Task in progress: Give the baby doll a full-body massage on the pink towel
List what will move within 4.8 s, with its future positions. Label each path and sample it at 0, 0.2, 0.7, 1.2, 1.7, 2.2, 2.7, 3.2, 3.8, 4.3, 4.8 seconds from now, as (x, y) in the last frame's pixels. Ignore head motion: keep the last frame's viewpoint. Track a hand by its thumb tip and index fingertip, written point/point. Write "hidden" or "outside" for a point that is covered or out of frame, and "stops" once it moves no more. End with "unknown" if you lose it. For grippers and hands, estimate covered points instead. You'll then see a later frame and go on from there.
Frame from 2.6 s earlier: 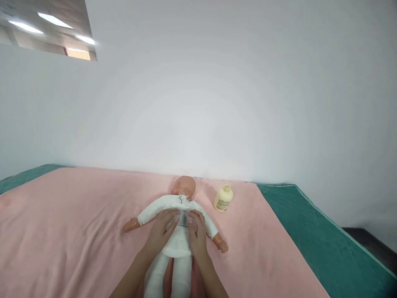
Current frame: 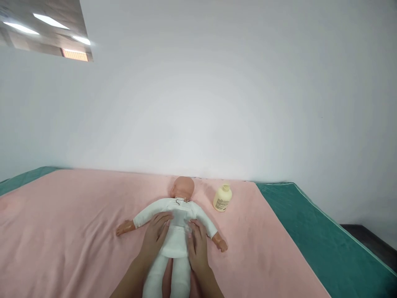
baby doll with white cloth body: (177, 228) (176, 229) (176, 229) (176, 230) (176, 230) (176, 230) (176, 230) (177, 231) (179, 222) (179, 217) (178, 219)
left hand: (168, 222)/(174, 218) (163, 240)/(170, 242) (170, 240)/(170, 251) (164, 248)/(171, 242) (166, 244)/(173, 241) (166, 244)/(172, 233) (169, 239)/(174, 232) (171, 239)/(176, 229) (172, 207)/(176, 211) (176, 208)/(179, 214) (175, 210)/(179, 207)
right hand: (190, 233)/(187, 223) (186, 250)/(178, 246) (181, 244)/(175, 252) (183, 249)/(176, 246) (183, 241)/(176, 242) (184, 244)/(178, 236) (184, 241)/(178, 236) (183, 239)/(179, 231) (192, 211)/(186, 215) (185, 209)/(182, 214) (186, 212)/(182, 210)

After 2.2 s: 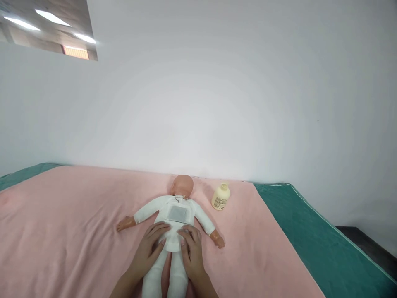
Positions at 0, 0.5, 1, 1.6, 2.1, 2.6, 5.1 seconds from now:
baby doll with white cloth body: (176, 226) (176, 226) (176, 227) (178, 219) (178, 214) (177, 216) (176, 223)
left hand: (165, 239)/(172, 229) (168, 235)/(173, 228) (170, 235)/(175, 226) (172, 204)/(176, 208) (175, 206)/(178, 211) (174, 207)/(178, 205) (164, 244)/(171, 240)
right hand: (183, 239)/(177, 232) (183, 237)/(177, 232) (182, 235)/(178, 227) (191, 208)/(185, 212) (185, 207)/(181, 212) (185, 210)/(181, 207) (176, 242)/(179, 246)

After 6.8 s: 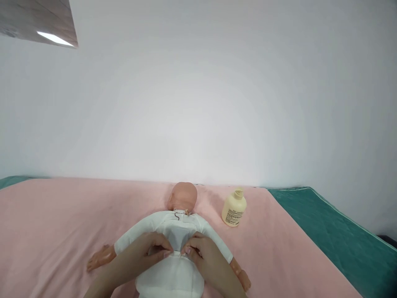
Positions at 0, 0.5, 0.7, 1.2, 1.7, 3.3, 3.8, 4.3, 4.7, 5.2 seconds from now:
left hand: (169, 249)/(174, 253) (173, 242)/(171, 254) (174, 231)/(173, 241) (177, 233)/(181, 231) (175, 231)/(178, 222) (163, 269)/(169, 264) (163, 283)/(174, 293) (168, 265)/(172, 273) (170, 266)/(175, 274) (169, 254)/(175, 261)
right hand: (190, 247)/(183, 257) (188, 243)/(182, 253) (189, 230)/(183, 230) (185, 232)/(180, 232) (184, 232)/(180, 225) (182, 269)/(174, 279) (181, 290)/outside (184, 269)/(175, 281) (183, 270)/(172, 280) (185, 257)/(178, 269)

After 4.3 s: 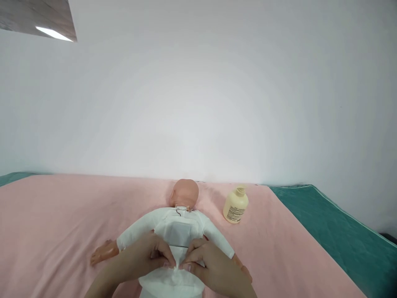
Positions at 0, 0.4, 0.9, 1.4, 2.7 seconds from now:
left hand: (171, 260)/(174, 268) (172, 261)/(177, 269) (172, 250)/(177, 257) (172, 245)/(177, 250) (175, 225)/(179, 218)
right hand: (187, 264)/(177, 275) (185, 265)/(175, 275) (187, 252)/(180, 264) (190, 244)/(181, 253) (187, 228)/(184, 221)

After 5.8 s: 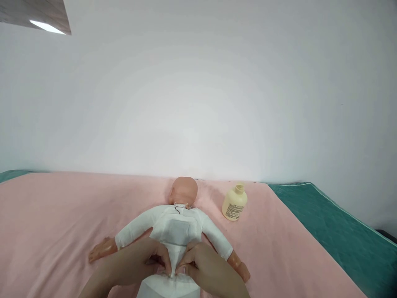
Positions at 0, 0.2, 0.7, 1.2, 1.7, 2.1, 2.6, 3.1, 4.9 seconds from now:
left hand: (161, 266)/(171, 278) (163, 249)/(165, 253) (164, 251)/(171, 258) (168, 242)/(174, 248) (171, 221)/(176, 216) (174, 223)/(179, 222) (174, 222)/(179, 217) (174, 223)/(179, 217) outside/(171, 281)
right hand: (186, 267)/(171, 277) (187, 263)/(173, 275) (186, 259)/(176, 270) (188, 244)/(181, 254) (192, 221)/(185, 222) (186, 224)/(181, 226) (185, 225)/(181, 219) (184, 227)/(181, 215) (179, 277)/(168, 285)

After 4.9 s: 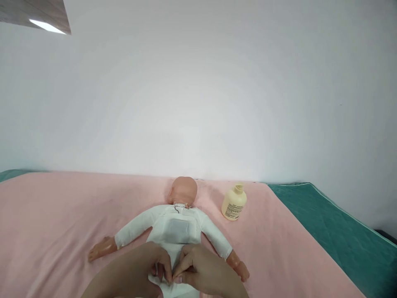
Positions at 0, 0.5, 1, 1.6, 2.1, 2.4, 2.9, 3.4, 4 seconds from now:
left hand: outside/(171, 281) (161, 285)/(170, 266) (163, 270)/(171, 256) (168, 253)/(175, 247) (170, 225)/(173, 228) (172, 219)/(178, 218) (172, 219)/(177, 217) (175, 223)/(179, 218) (174, 225)/(177, 214)
right hand: (178, 277)/(168, 284) (184, 264)/(169, 271) (183, 251)/(175, 256) (185, 242)/(177, 249) (190, 226)/(184, 230) (188, 225)/(182, 220) (187, 224)/(182, 219) (185, 225)/(179, 219) (183, 228)/(181, 214)

